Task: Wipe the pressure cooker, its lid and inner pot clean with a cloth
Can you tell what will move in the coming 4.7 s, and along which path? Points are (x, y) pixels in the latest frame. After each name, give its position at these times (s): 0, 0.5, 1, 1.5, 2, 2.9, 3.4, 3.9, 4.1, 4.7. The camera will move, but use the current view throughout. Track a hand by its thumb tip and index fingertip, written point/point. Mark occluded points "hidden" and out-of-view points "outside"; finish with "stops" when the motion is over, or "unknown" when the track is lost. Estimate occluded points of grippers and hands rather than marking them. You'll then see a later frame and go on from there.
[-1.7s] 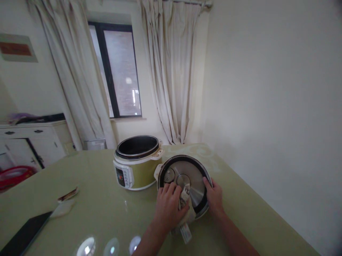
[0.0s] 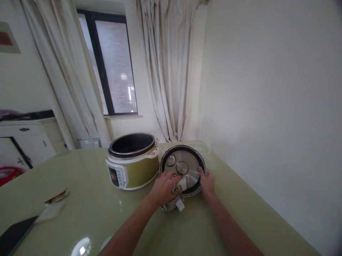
gray and white patterned cloth: (177, 192) (197, 195) (173, 188) (197, 194) (173, 180) (212, 167) (195, 184) (179, 182) (182, 183) (188, 186)
left hand: (175, 192)/(181, 179) (198, 197)/(196, 183) (171, 192)/(175, 180) (197, 195)/(197, 185) (168, 178)/(173, 172) (212, 171)/(211, 160) (191, 186)/(191, 179) (175, 178)/(178, 174) (177, 181)/(179, 174) (183, 185)/(187, 179)

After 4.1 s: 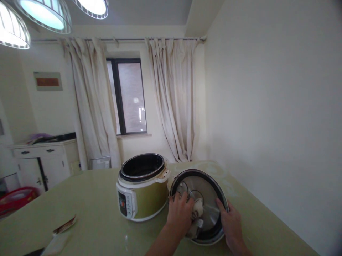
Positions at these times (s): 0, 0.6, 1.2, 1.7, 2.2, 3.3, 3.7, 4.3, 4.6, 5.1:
gray and white patterned cloth: (196, 215) (204, 220) (217, 226) (212, 228) (207, 226) (201, 209) (221, 205) (199, 228) (210, 249) (229, 254)
left hand: (191, 213)/(191, 203) (197, 218)/(202, 210) (224, 250)/(216, 220) (207, 247)/(207, 225) (206, 243)/(207, 217) (199, 206)/(197, 196) (217, 206)/(216, 199) (199, 234)/(197, 218) outside/(204, 232) (219, 254)/(217, 233)

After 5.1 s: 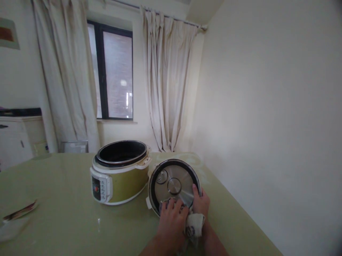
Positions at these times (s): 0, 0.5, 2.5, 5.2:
gray and white patterned cloth: (193, 228) (170, 222) (181, 209) (169, 220)
left hand: (185, 228)/(186, 212) (165, 225)/(169, 207) (179, 217)/(179, 206) (168, 226)/(172, 205)

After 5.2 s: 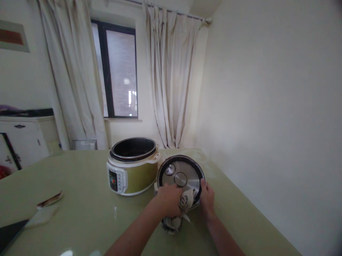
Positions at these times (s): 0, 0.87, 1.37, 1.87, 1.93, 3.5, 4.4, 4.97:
gray and white patterned cloth: (181, 209) (170, 183) (191, 182) (178, 199) (177, 199) (175, 188) (178, 206) (189, 202)
left hand: (180, 214)/(182, 196) (164, 184)/(167, 174) (191, 178)/(191, 175) (173, 199)/(177, 191) (172, 199)/(176, 189) (168, 188)/(172, 179) (176, 208)/(178, 195) (189, 201)/(189, 190)
right hand: (202, 178)/(197, 182) (197, 182)/(197, 174) (199, 177)/(197, 175) (200, 176)/(198, 178) (199, 176)/(198, 178) (200, 177)/(198, 175) (202, 177)/(200, 176) (207, 179)/(199, 181)

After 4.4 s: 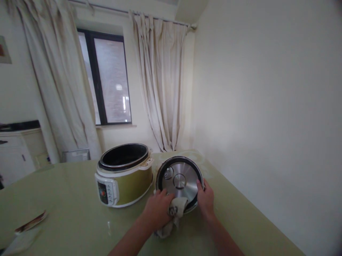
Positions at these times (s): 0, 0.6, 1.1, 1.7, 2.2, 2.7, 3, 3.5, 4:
gray and white patterned cloth: (174, 213) (185, 207) (188, 203) (189, 208) (179, 214) (177, 214) (173, 216) (193, 215) (180, 214)
left hand: (172, 215)/(174, 201) (185, 206)/(185, 194) (188, 204)/(189, 192) (186, 211)/(186, 195) (163, 203)/(157, 193) (169, 197)/(169, 191) (163, 191)/(168, 194) (160, 192)/(162, 187) (162, 195)/(161, 188)
right hand: (198, 179)/(196, 178) (202, 181)/(195, 183) (203, 183)/(198, 184) (203, 181)/(202, 174) (181, 203)/(180, 194) (185, 206)/(177, 190) (170, 225)/(171, 195) (194, 220)/(186, 202) (181, 217)/(175, 202)

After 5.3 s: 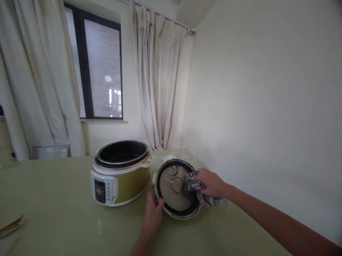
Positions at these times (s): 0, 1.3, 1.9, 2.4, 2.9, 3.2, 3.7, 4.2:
gray and white patterned cloth: (199, 188) (180, 175) (164, 192) (185, 202) (183, 187) (182, 196) (175, 190) (180, 185)
right hand: (201, 189)/(195, 181) (181, 170)/(175, 169) (165, 195)/(160, 185) (186, 207)/(180, 196) (182, 187)/(180, 173) (179, 198)/(175, 187) (173, 188)/(170, 179) (175, 182)/(173, 175)

